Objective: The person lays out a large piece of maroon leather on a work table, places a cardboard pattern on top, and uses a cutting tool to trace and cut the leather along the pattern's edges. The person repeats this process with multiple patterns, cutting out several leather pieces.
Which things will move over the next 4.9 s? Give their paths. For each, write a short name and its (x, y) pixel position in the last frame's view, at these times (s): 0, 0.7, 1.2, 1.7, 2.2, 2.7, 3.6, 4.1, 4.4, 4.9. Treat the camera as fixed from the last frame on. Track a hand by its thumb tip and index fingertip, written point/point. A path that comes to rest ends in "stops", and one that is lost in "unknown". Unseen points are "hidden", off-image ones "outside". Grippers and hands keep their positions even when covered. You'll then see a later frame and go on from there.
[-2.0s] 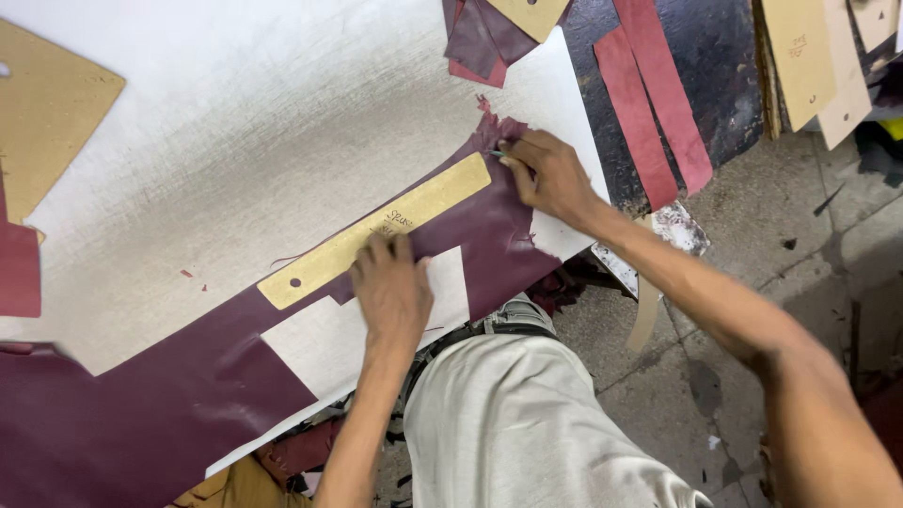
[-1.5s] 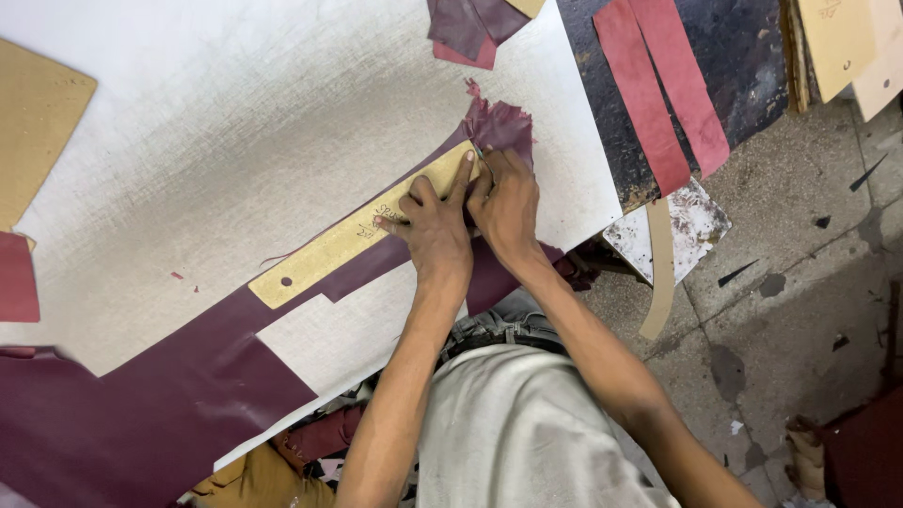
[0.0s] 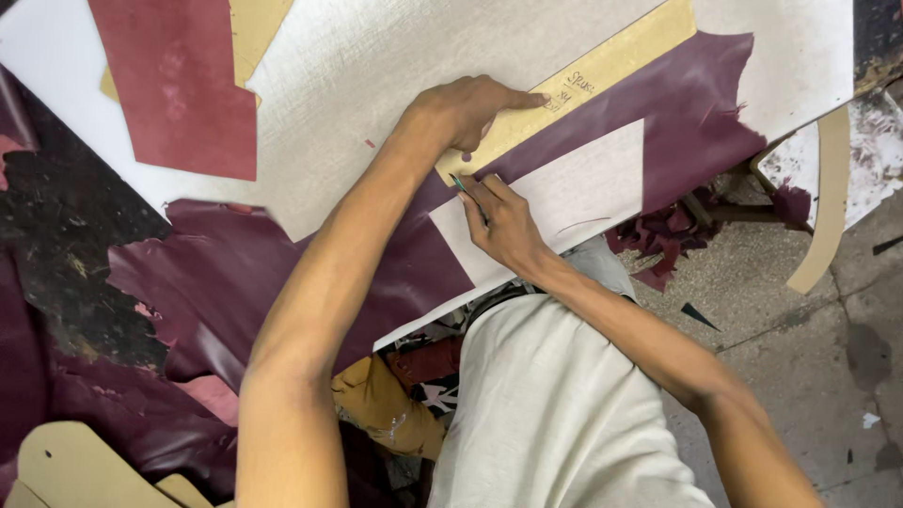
long narrow cardboard pattern with writing: (567, 90) (585, 97) (551, 94) (549, 87) (646, 8) outside outside outside outside (534, 41)
teal cutting knife: (460, 185) hidden hidden (548, 161) (774, 13) (806, 28) (697, 51) outside outside outside
long maroon leather strip: hidden hidden hidden hidden hidden hidden (613, 58) outside outside outside
left hand: (455, 142)/(537, 102) (468, 145)/(555, 98) (470, 143)/(556, 90) (486, 123)/(561, 87) (472, 137)/(539, 112) (514, 126)/(516, 73) (659, 69)/(666, 51) outside outside (533, 71)/(491, 47)
right hand: (464, 198)/(459, 174) (482, 253)/(479, 218) (514, 214)/(490, 191) (493, 198)/(471, 185) (687, 80)/(650, 66) (715, 57)/(690, 36) (663, 59)/(675, 26) outside outside outside

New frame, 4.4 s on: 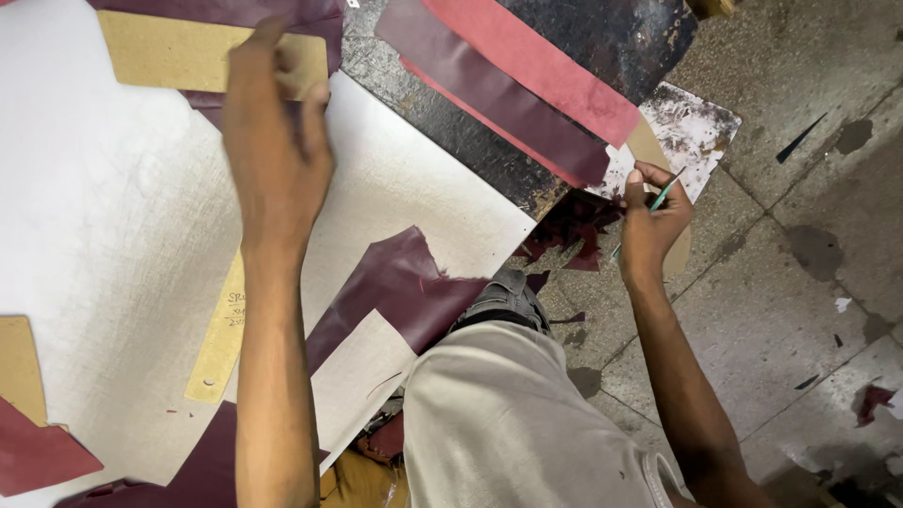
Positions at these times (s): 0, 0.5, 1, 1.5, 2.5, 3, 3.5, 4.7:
long narrow cardboard pattern with writing: (229, 317) (246, 299) (333, 139) (401, 164) stops
short cardboard pattern with hole: (205, 56) (205, 56) (205, 56) (222, 64) (254, 78) (257, 234) (308, 351) (320, 347)
teal cutting knife: (655, 205) (507, 109) (585, 182) (467, 235) (297, 25) (351, 160) (384, 279) (342, 300)
long maroon leather strip: (494, 96) (470, 56) (463, 80) stops
jagged maroon leather offcut: hidden hidden hidden (386, 301) (279, 364) (285, 336) (281, 317) (281, 317)
left hand: (316, 97)/(283, 45) (281, 286)/(231, 292) (364, 146)/(357, 122) (369, 317)/(346, 321) (362, 396)/(346, 393) (356, 325)/(311, 312) (317, 378)/(297, 371) (395, 344)/(353, 324)
right hand: (631, 170)/(631, 168) (500, 114)/(490, 65) (580, 146)/(551, 150) (450, 264)/(465, 230) (279, 43)/outside (312, 171)/(311, 160) (362, 297)/(357, 275) (337, 335)/(301, 331)

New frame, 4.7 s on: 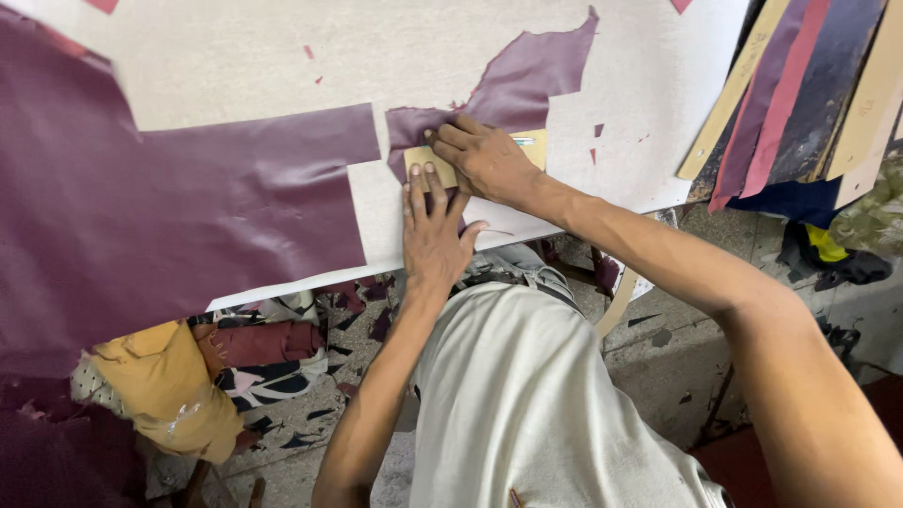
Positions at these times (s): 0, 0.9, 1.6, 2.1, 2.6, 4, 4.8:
short cardboard pattern with hole: (449, 164) (472, 159) (484, 161) (481, 160) (478, 158) (492, 159) (622, 51)
teal cutting knife: (519, 141) (533, 137) (411, 190) (493, 183) (564, 176) (498, 199) (630, 181)
left hand: (488, 222)/(467, 176) (464, 210)/(470, 156) (431, 152)/(479, 150) unknown
right hand: (458, 169)/(439, 136) (536, 157)/(539, 138) (411, 185)/(415, 162) (419, 244)/(422, 224) (535, 166)/(547, 147) (443, 218)/(425, 199) (630, 177)/(626, 168)

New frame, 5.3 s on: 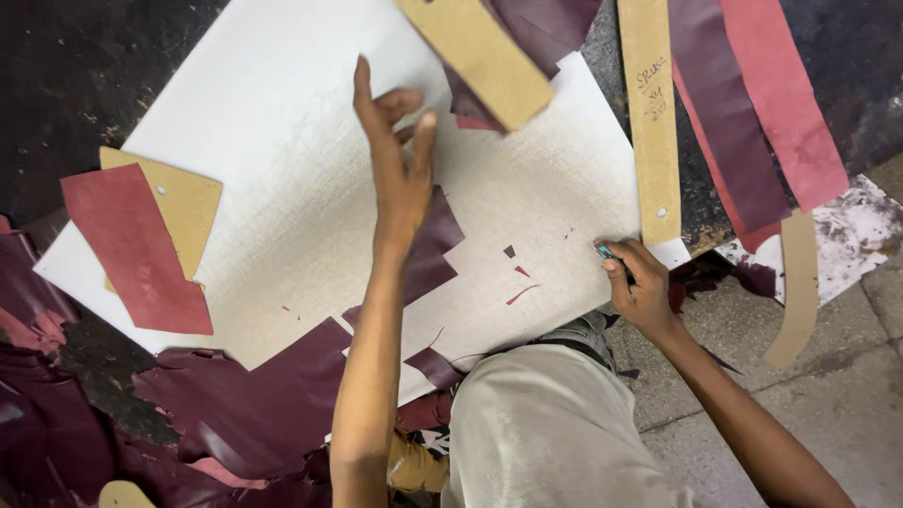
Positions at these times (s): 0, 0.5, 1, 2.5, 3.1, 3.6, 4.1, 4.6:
teal cutting knife: (607, 254) (610, 249) (617, 227) (504, 272) (546, 237) (533, 236) (539, 224) (467, 253)
jagged maroon leather offcut: (435, 247) (435, 247) (435, 247) (364, 365) hidden hidden hidden hidden
short maroon leather strip: (456, 336) (446, 368) (415, 275) (429, 246) (464, 243) (467, 269) (464, 273) (456, 280)
left hand: (433, 135)/(389, 94) (430, 362)/(423, 366) (378, 279)/(364, 280) (378, 399)/(373, 405) (437, 312)/(415, 290) (428, 298)/(423, 309) (423, 310)/(418, 316) (438, 304)/(426, 277)
right hand: (603, 256)/(601, 244) (607, 253)/(606, 242) (610, 231)/(609, 221) (497, 282)/(510, 278) (519, 259)/(541, 248) (512, 246)/(533, 248) (514, 245)/(538, 245) (482, 257)/(462, 243)

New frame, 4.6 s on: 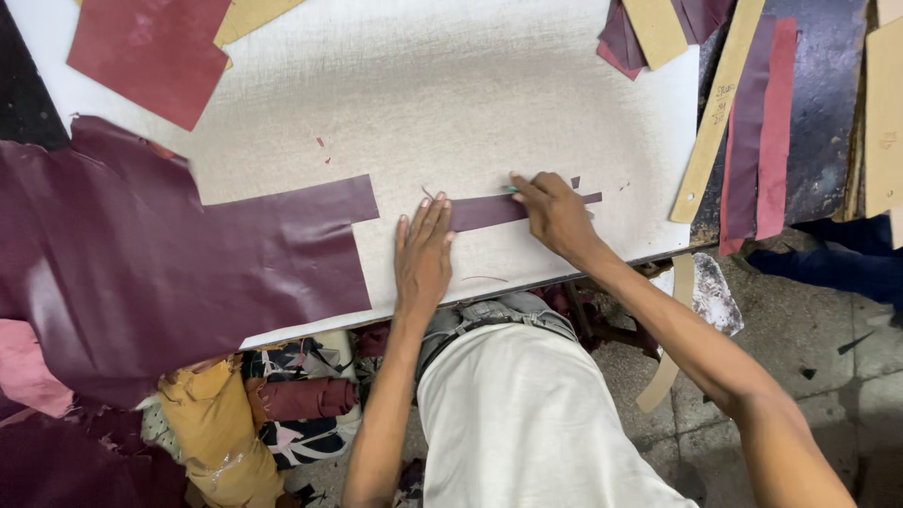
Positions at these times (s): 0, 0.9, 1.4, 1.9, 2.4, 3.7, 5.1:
teal cutting knife: (514, 188) (588, 206) (493, 252) (457, 259) (565, 223) (719, 86) (401, 178)
large maroon leather hide: (155, 268) (155, 268) (155, 268) (155, 268) (155, 268) (155, 268) (196, 260)
short maroon leather strip: (487, 212) (480, 218) (498, 216) (503, 223) (490, 223) hidden hidden
left hand: (455, 231)/(453, 202) (439, 227)/(437, 214) (437, 225)/(434, 209) (443, 226)/(440, 217) (539, 246)/(547, 219) (391, 46)/(388, 47) (165, 234)/(141, 208)
right hand: (526, 196)/(516, 175) (538, 216)/(519, 194) (490, 248)/(487, 232) (455, 271)/(456, 254) (560, 221)/(567, 205) (698, 67)/(698, 62) (371, 202)/(396, 184)

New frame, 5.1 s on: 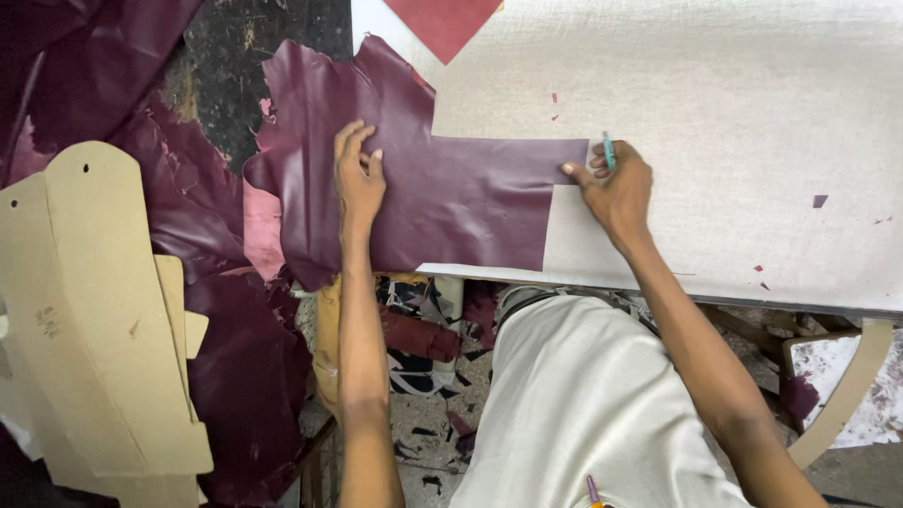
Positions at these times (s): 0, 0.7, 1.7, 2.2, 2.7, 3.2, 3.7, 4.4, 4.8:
teal cutting knife: (608, 152) (591, 220) (840, 211) (744, 347) (640, 313) (613, 349) (642, 411) (639, 433) (638, 435)
large maroon leather hide: (402, 183) (437, 206) (582, 180) (589, 196) (581, 189) (552, 208) (523, 237) (513, 260) (516, 258)
left hand: (381, 155)/(373, 126) (404, 129)/(396, 120) (435, 223)/(416, 195) (403, 273)/(400, 267) (490, 290)/(516, 274) (541, 335)/(524, 337) (535, 376)/(530, 351) (519, 399)/(517, 368) (516, 396)/(507, 360)
right hand: (569, 170)/(599, 158) (576, 225)/(579, 211) (789, 192)/(814, 207) (826, 305)/(783, 302) (601, 300)/(605, 294) (576, 354)/(583, 344) (603, 405)/(602, 387) (605, 424)/(605, 402) (604, 427)/(604, 404)

